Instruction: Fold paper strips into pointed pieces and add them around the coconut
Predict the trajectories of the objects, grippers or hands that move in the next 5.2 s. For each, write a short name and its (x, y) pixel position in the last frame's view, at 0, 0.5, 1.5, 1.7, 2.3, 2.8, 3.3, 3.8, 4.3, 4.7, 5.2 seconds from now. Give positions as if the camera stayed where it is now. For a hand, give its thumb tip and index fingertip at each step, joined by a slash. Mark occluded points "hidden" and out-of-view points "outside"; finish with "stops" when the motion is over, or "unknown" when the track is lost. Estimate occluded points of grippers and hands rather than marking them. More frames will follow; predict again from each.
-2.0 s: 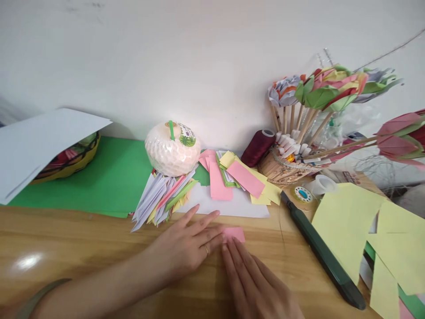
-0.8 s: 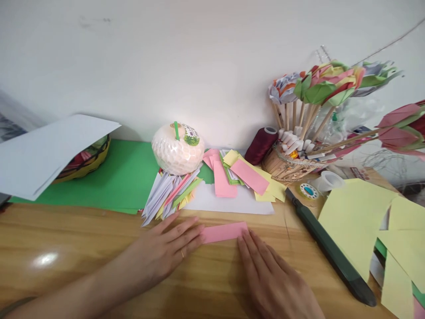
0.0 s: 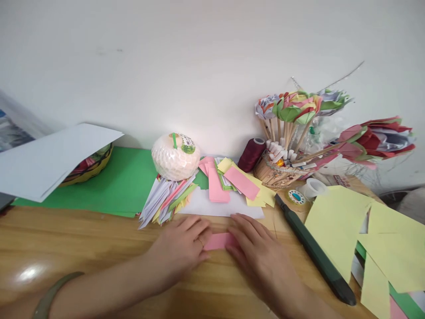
pink paper strip: (220, 241) (224, 235) (234, 224) (233, 221) (233, 220) (234, 222) (231, 230) (241, 251) (239, 260) stops
left hand: (214, 246)/(212, 230) (217, 221)/(214, 227) (215, 246)/(219, 242) (214, 248)/(220, 241) (217, 248)/(226, 240) (220, 247)/(222, 246) (214, 235)/(216, 232) (216, 241)/(225, 239) (215, 237)/(223, 238) (214, 240)/(222, 236) (213, 243)/(222, 236)
right hand: (233, 239)/(227, 229) (238, 257)/(224, 252) (232, 243)/(236, 254) (233, 236)/(232, 246) (233, 233)/(236, 244) (234, 234)/(237, 241) (234, 246)/(222, 241) (242, 227)/(236, 219) (237, 230)/(228, 229) (237, 238)/(227, 238) (237, 240)/(229, 243)

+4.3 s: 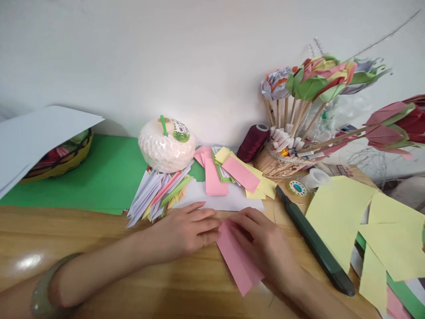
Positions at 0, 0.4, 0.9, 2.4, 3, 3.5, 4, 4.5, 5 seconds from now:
pink paper strip: (239, 257) (237, 258) (237, 259) (240, 213) (230, 219) (228, 217) stops
right hand: (237, 225)/(227, 224) (237, 236)/(226, 234) (237, 237)/(228, 239) (252, 235)/(237, 231) (234, 236)/(231, 240) (233, 229)/(231, 237) (233, 231)/(232, 239) (233, 230)/(226, 236) (233, 229)/(225, 234)

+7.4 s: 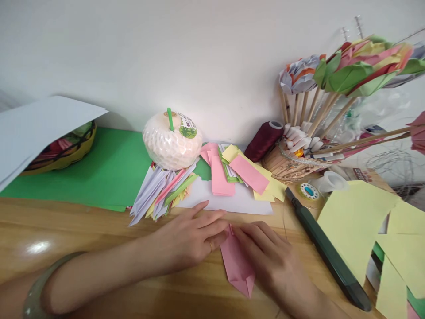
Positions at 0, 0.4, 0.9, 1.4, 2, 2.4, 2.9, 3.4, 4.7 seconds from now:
pink paper strip: (238, 260) (237, 261) (238, 261) (239, 261) (230, 229) (227, 230) (225, 227) stops
left hand: (217, 241)/(228, 233) (218, 246)/(228, 236) (218, 245)/(229, 234) (218, 245)/(228, 234) (213, 241)/(209, 238) (214, 243)/(213, 243) (210, 231)/(209, 240) (208, 227)/(209, 236) (217, 226)/(207, 229)
right hand: (243, 244)/(233, 238) (246, 247)/(233, 245) (245, 250)/(236, 251) (244, 244)/(231, 237) (257, 246)/(251, 253) (248, 239)/(242, 240) (245, 238)/(239, 243) (241, 230)/(241, 240) (239, 237)/(236, 241)

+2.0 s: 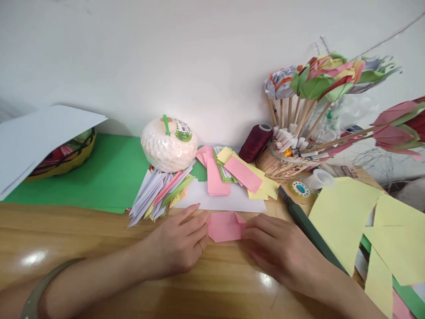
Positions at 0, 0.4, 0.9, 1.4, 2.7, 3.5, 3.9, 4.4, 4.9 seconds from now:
pink paper strip: (225, 226) (223, 227) (220, 225) (220, 223) (221, 222) (222, 226) (228, 238) (225, 226) (219, 226)
left hand: (209, 237)/(206, 236) (210, 239)/(210, 240) (206, 228)/(206, 238) (205, 225)/(206, 234) (214, 224)/(204, 227) (196, 233)/(199, 235) (200, 227)/(207, 231) (212, 231)/(225, 242) (209, 217)/(215, 218)
right hand: (251, 240)/(245, 247) (242, 235)/(237, 236) (239, 234)/(235, 239) (236, 227)/(237, 236) (234, 233)/(232, 237) (257, 246)/(248, 259) (236, 231)/(224, 223) (240, 227)/(237, 211) (241, 230)/(228, 222)

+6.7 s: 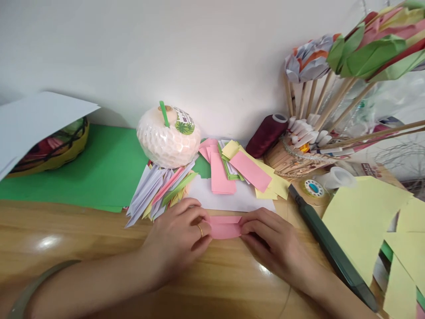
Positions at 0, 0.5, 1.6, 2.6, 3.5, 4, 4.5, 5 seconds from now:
left hand: (209, 227)/(210, 235) (211, 224)/(209, 232) (205, 220)/(210, 227) (210, 240)/(216, 235) (206, 220)/(205, 224) (208, 222)/(206, 227) (207, 222)/(208, 228) (213, 229)/(213, 234)
right hand: (245, 232)/(242, 236) (243, 227)/(243, 235) (240, 222)/(245, 227) (244, 240)/(233, 232) (237, 218)/(236, 225) (241, 219)/(245, 224) (237, 221)/(236, 226) (235, 233)/(231, 234)

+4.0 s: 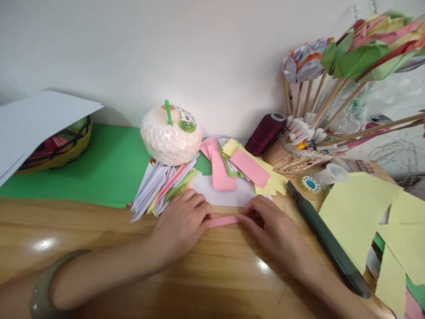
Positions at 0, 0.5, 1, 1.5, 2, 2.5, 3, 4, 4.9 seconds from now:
pink paper strip: (224, 221) (222, 222) (229, 226) (222, 233) (227, 238) (228, 228) (232, 221) (178, 178) (175, 183)
pink paper strip: (251, 167) (251, 167) (251, 167) (251, 167) (251, 167) (251, 167) (251, 167) (253, 167) (261, 186)
left hand: (210, 217)/(209, 221) (209, 216)/(210, 223) (215, 222)/(216, 228) (231, 233)/(220, 239) (231, 241)/(225, 243) (213, 226)/(219, 228) (210, 223)/(210, 225) (153, 184)/(157, 183) (224, 247)/(225, 243)
right hand: (242, 214)/(245, 218) (238, 216)/(237, 221) (236, 226)/(233, 227) (235, 239)/(225, 246) (241, 243)/(225, 240) (255, 237)/(232, 230) (262, 223)/(244, 222) (265, 193)/(264, 176) (270, 199)/(260, 196)

